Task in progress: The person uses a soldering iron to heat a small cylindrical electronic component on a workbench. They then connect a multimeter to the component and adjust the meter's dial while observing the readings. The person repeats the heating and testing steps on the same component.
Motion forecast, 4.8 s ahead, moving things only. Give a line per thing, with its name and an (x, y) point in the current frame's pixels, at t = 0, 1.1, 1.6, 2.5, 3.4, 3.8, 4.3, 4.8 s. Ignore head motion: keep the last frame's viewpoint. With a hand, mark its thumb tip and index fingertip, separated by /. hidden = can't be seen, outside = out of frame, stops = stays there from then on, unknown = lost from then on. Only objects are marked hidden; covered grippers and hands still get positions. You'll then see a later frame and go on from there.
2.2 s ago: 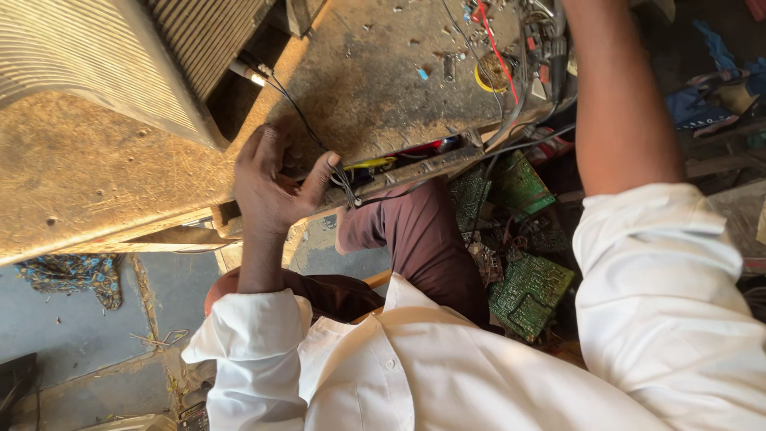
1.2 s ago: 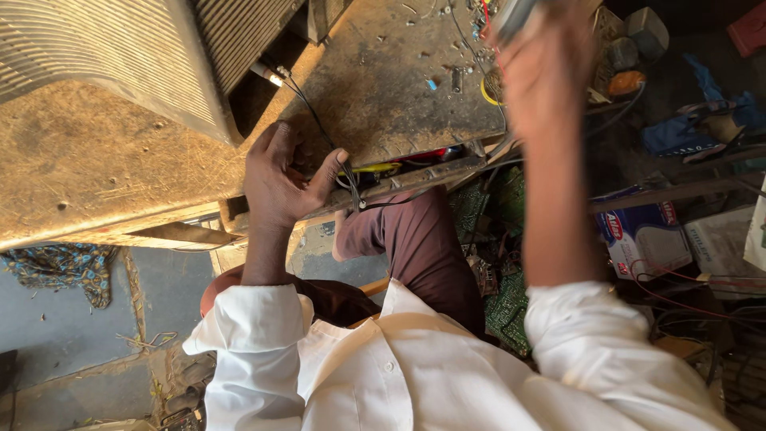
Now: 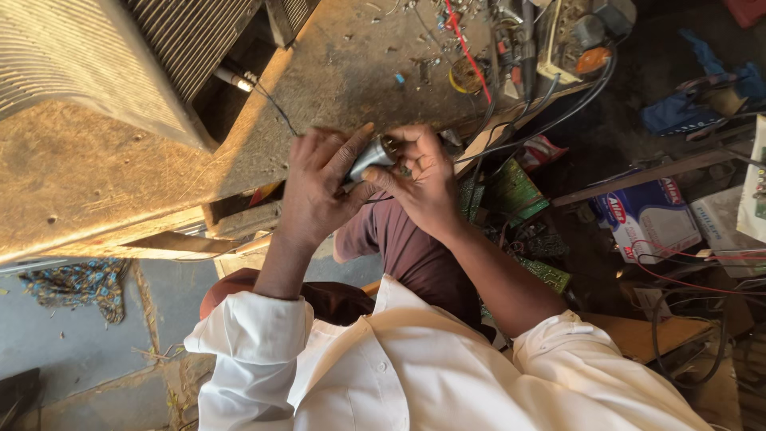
grey cylindrical capacitor: (372, 158) (321, 180) (315, 184) (323, 110) (322, 60) (338, 63) stops
small round yellow flux tin: (467, 74) (458, 63) (455, 63) (441, 46) (367, 33) (374, 44) (357, 55) (352, 63)
left hand: (385, 184)/(368, 123) (348, 195)/(308, 150) (343, 196)/(305, 152) (348, 131)/(316, 74) (340, 72)/(313, 23) (349, 80)/(324, 43) stops
right hand: (372, 172)/(389, 137) (467, 72)/(487, 59) (457, 89)/(456, 42) (435, 79)/(437, 71) (367, 61)/(367, 11) (370, 76)/(375, 16) (358, 84)/(364, 16) (350, 90)/(358, 27)

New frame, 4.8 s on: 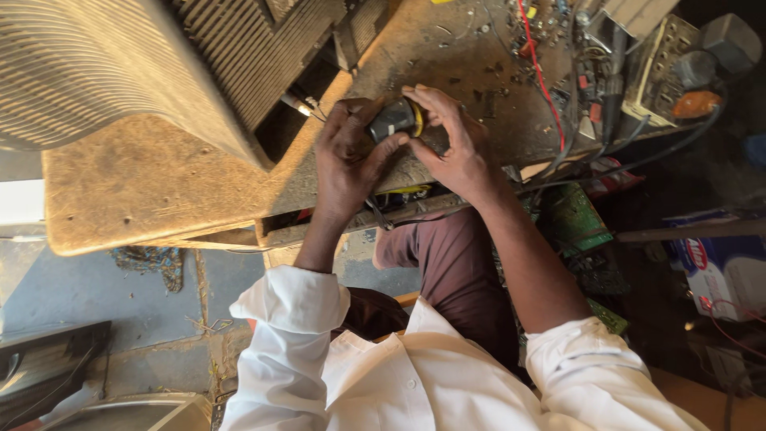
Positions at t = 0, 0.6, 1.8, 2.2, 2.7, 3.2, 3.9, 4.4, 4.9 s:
soldering iron with dark handle: (615, 74) (615, 74) (620, 118) (659, 152) (624, 158) (630, 134) (609, 92) (621, 63) (621, 63)
left hand: (408, 142)/(386, 98) (393, 144)/(379, 110) (387, 144)/(386, 107) (379, 144)/(385, 107) (374, 147)/(383, 114) (386, 147)/(383, 110) (389, 145)/(382, 110) (398, 147)/(381, 109) (489, 168)/(447, 89)
right hand: (407, 140)/(424, 85) (503, 111)/(542, 83) (620, 140)/(639, 129) (673, 188)/(689, 164) (633, 193)/(653, 169) (625, 166)/(648, 147) (596, 111)/(623, 98) unknown

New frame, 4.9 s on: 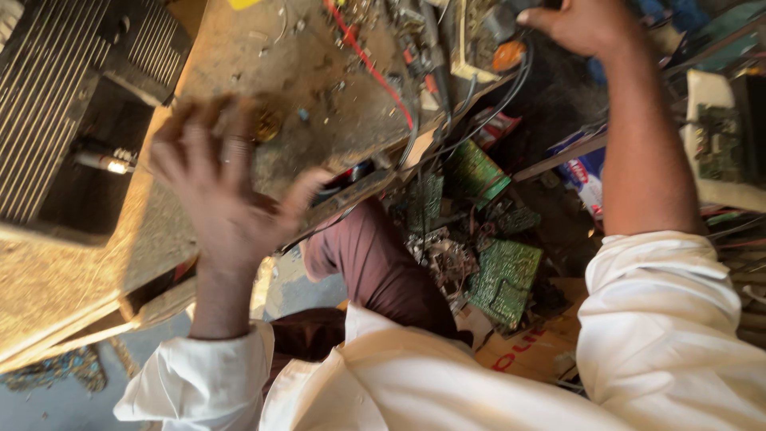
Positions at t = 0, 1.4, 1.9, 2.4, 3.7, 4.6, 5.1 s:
round grey plug with cord: (500, 23) (500, 23) (500, 23) (500, 23) (576, 10) hidden hidden
left hand: (332, 171)/(258, 105) (504, 119)/(499, 33) (505, 116)/(497, 38) (496, 117)/(491, 38) (488, 111)/(500, 52) (498, 140)/(499, 33) (381, 167)/(327, 83)

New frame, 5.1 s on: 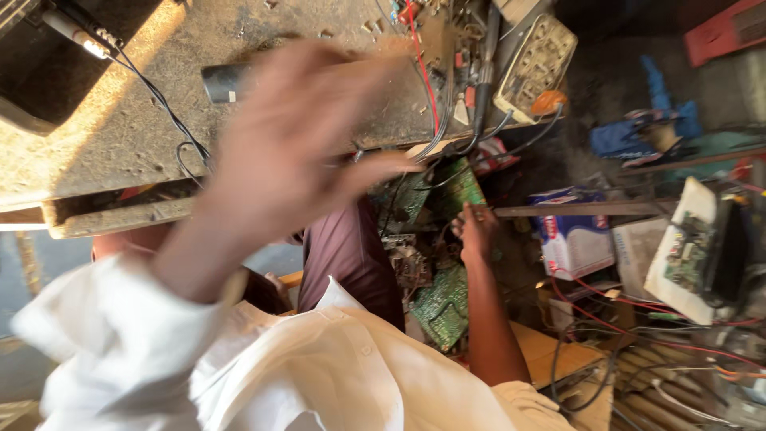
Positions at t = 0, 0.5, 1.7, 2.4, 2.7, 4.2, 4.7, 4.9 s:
grey cylindrical capacitor: (227, 83) (227, 83) (228, 87) (233, 94) (234, 96) (242, 98) stops
soldering iron with dark handle: (487, 66) (487, 66) (495, 88) (404, 136) (389, 133) (358, 85) (362, 76) (361, 79)
left hand: (389, 179)/(371, 69) (148, 257)/(98, 237) (226, 107)/(218, 55) (235, 113)/(236, 72) (231, 110)/(236, 70) (227, 111)/(243, 73) stops
right hand: (463, 194)/(467, 193) (440, 220)/(462, 208) (482, 115)/(494, 115) (410, 151)/(412, 135) (393, 144)/(396, 128) (349, 84)/(345, 63) (353, 67)/(350, 51) (356, 73)/(351, 54)

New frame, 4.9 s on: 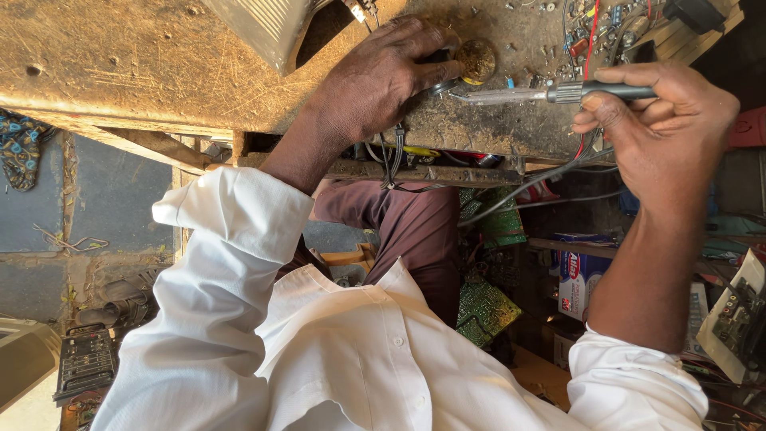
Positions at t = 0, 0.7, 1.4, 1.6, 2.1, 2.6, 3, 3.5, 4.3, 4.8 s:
grey cylindrical capacitor: (442, 84) (442, 88) (463, 84) (458, 89) (442, 93) (445, 94) (447, 94) (446, 94) (439, 96) (434, 102)
soldering iron with dark handle: (566, 92) (562, 109) (620, 146) (615, 153) (571, 162) (556, 153) (556, 155) (557, 152) (562, 152) (555, 152)
left hand: (424, 92)/(463, 64) (423, 93)/(464, 64) (435, 101)/(463, 56) (440, 104)/(462, 58) (428, 108)/(456, 72) (433, 109)/(461, 72) (431, 111)/(461, 71) (430, 108)/(461, 73) (423, 111)/(448, 84) (417, 113)/(454, 88)
right hand: (598, 88)/(603, 71) (584, 111)/(588, 98) (644, 156)/(650, 151) (643, 168)/(648, 159) (592, 174)/(601, 164) (578, 165)/(586, 153) (577, 167)/(586, 156) (580, 165)/(589, 155) (585, 161)/(592, 151) (578, 159)/(585, 151)

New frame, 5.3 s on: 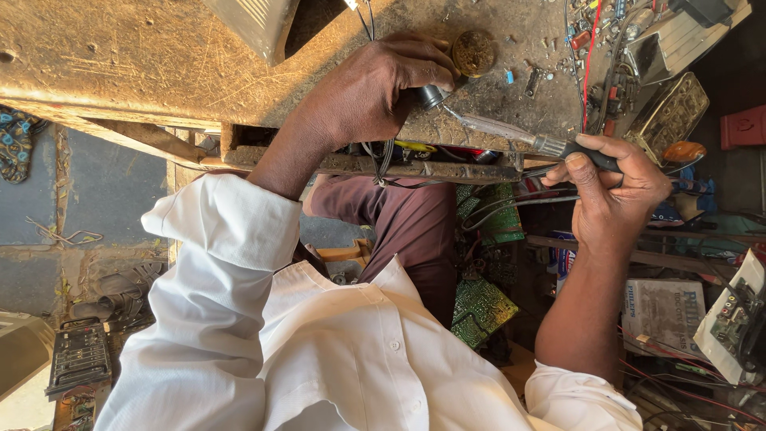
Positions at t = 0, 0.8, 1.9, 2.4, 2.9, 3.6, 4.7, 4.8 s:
grey cylindrical capacitor: (431, 93) (430, 94) (429, 93) (431, 93) (429, 94) hidden (429, 128) (416, 94)
soldering iron with dark handle: (549, 145) (564, 118) (568, 78) (570, 86) (566, 77) (639, 103) (596, 180) (594, 180)
left hand: (412, 106)/(450, 81) (414, 104)/(451, 84) (415, 98)/(453, 79) (418, 105)/(457, 74) (425, 106)/(451, 77) (421, 101)/(459, 51) (433, 166)/(445, 118) (441, 128)/(432, 66)
right hand: (574, 153)/(582, 143) (589, 118)/(591, 111) (596, 67)/(601, 49) (605, 78)/(604, 55) (600, 66)/(598, 47) (671, 118)/(682, 103) (614, 197)/(619, 186) (612, 196)/(615, 187)

